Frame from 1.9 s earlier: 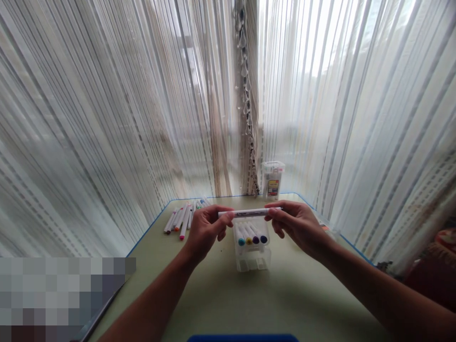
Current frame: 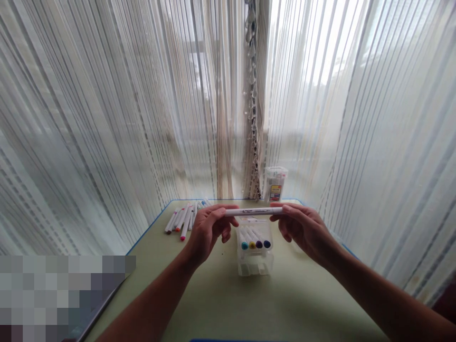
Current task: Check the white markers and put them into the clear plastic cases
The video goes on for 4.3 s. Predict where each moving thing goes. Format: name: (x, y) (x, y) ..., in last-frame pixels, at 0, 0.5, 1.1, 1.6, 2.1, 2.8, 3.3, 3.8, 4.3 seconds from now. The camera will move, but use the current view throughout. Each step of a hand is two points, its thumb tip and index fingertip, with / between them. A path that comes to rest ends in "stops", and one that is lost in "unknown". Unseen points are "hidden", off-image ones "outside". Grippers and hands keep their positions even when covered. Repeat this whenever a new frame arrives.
left hand: (228, 208)/(238, 206) (227, 208)/(236, 207) (234, 213)/(237, 209) (236, 215)/(236, 210) stops
right hand: (282, 205)/(272, 206) (282, 205)/(272, 205) (276, 215)/(273, 209) stops

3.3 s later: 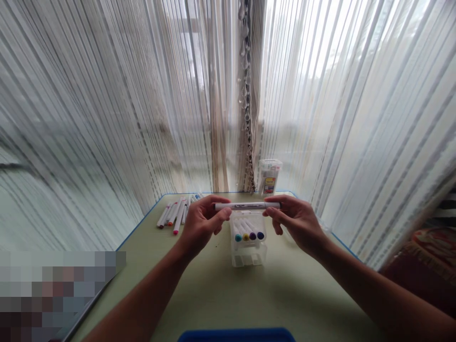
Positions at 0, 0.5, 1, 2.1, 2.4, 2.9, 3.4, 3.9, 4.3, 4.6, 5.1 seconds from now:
left hand: (233, 210)/(230, 205) (233, 210)/(230, 205) (233, 209)/(230, 205) (233, 208)/(231, 204) (234, 209)/(233, 206) (236, 211)/(234, 209) (232, 208)/(233, 205) (225, 209)/(232, 206) (222, 209)/(232, 207) (225, 209)/(233, 205) (234, 212)/(235, 208)
right hand: (268, 210)/(264, 202) (268, 210)/(264, 203) (267, 210)/(264, 203) (269, 207)/(265, 204) (269, 208)/(265, 205) (268, 210)/(266, 205) (270, 208)/(266, 206) (272, 205)/(265, 203) (275, 203)/(267, 201) (272, 205)/(266, 200) (269, 210)/(266, 203)

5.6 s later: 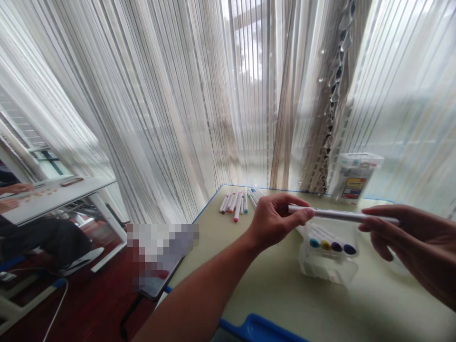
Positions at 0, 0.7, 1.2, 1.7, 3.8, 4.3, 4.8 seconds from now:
left hand: (321, 219)/(313, 210) (293, 201)/(306, 202) (303, 202)/(308, 202) (322, 215)/(313, 207) (323, 217)/(316, 211) (321, 213)/(316, 208) (306, 201)/(313, 203)
right hand: (363, 222)/(360, 215) (390, 205)/(366, 203) (386, 208)/(366, 204) (361, 219)/(363, 216) unknown

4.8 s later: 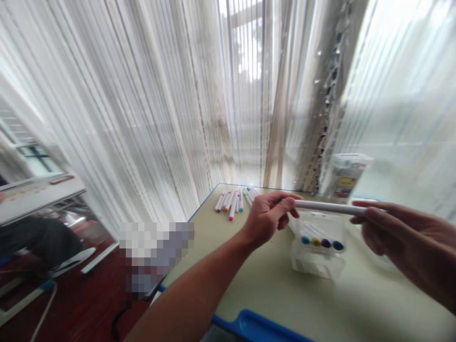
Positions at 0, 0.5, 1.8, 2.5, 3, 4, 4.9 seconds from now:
white marker with dark cap end: (330, 207) (324, 199) (325, 204) (327, 204) (323, 205) (324, 202) (326, 203)
left hand: (296, 200)/(303, 202) (285, 191)/(293, 193) (301, 204)/(297, 199) (299, 199)/(299, 201) (300, 203)/(298, 201) (298, 200)/(297, 198) (293, 196)/(296, 196)
right hand: (357, 209)/(349, 203) (374, 199)/(350, 195) (367, 204)/(352, 206) (362, 206)/(349, 205) (367, 205)/(349, 205) (379, 199)/(353, 200) (376, 200)/(352, 202)

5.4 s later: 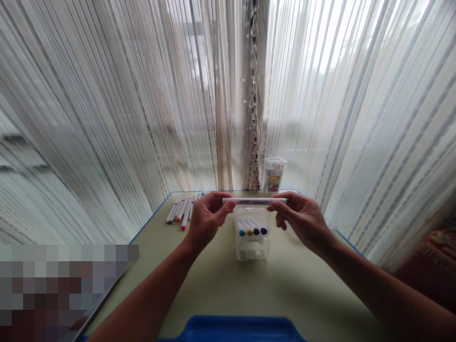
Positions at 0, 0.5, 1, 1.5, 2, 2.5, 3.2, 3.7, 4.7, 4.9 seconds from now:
left hand: (237, 202)/(233, 200) (232, 199)/(232, 199) (235, 201)/(234, 197) (234, 199)/(231, 202) (237, 203)/(235, 200) (231, 197)/(230, 207) (232, 199)/(231, 197) (234, 203)/(230, 200) (236, 217)/(238, 204) (237, 219)/(239, 204)
right hand: (274, 204)/(271, 201) (279, 196)/(274, 203) (276, 201)/(272, 199) (273, 204)/(271, 199) (276, 200)/(274, 208) (273, 206)/(271, 198) (272, 204)/(270, 200) (268, 213)/(267, 206) (271, 208)/(272, 204) (270, 209)/(269, 205)

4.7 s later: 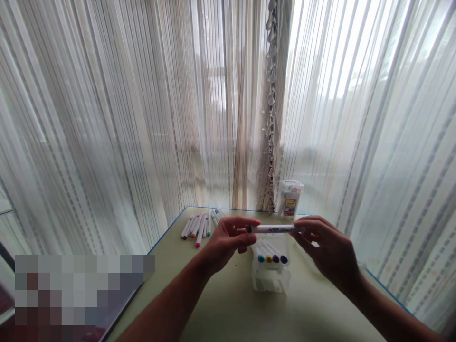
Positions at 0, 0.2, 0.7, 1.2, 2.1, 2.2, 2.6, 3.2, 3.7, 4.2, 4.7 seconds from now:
white marker with dark cap end: (274, 229) (275, 230) (275, 231) (272, 225) (269, 223) (270, 223) (272, 227) (275, 225) (273, 229) (278, 223) (284, 227)
left hand: (259, 240)/(259, 226) (260, 242)/(260, 226) (262, 246)/(263, 230) (247, 218)/(247, 216) (246, 219)/(244, 215) (250, 225)/(247, 220) (258, 237)/(253, 226) (249, 218)/(246, 218) (252, 224)/(254, 223) (237, 215)/(247, 224) (242, 224)/(234, 240)
right hand: (292, 233)/(293, 229) (290, 235)/(289, 230) (290, 235)/(289, 229) (290, 240)/(292, 233) (292, 238)/(292, 231) (293, 234)/(292, 228) (293, 235)/(289, 225) (297, 238)/(295, 226) (294, 238)/(292, 231) (301, 226)/(296, 225) (306, 218)/(303, 225)

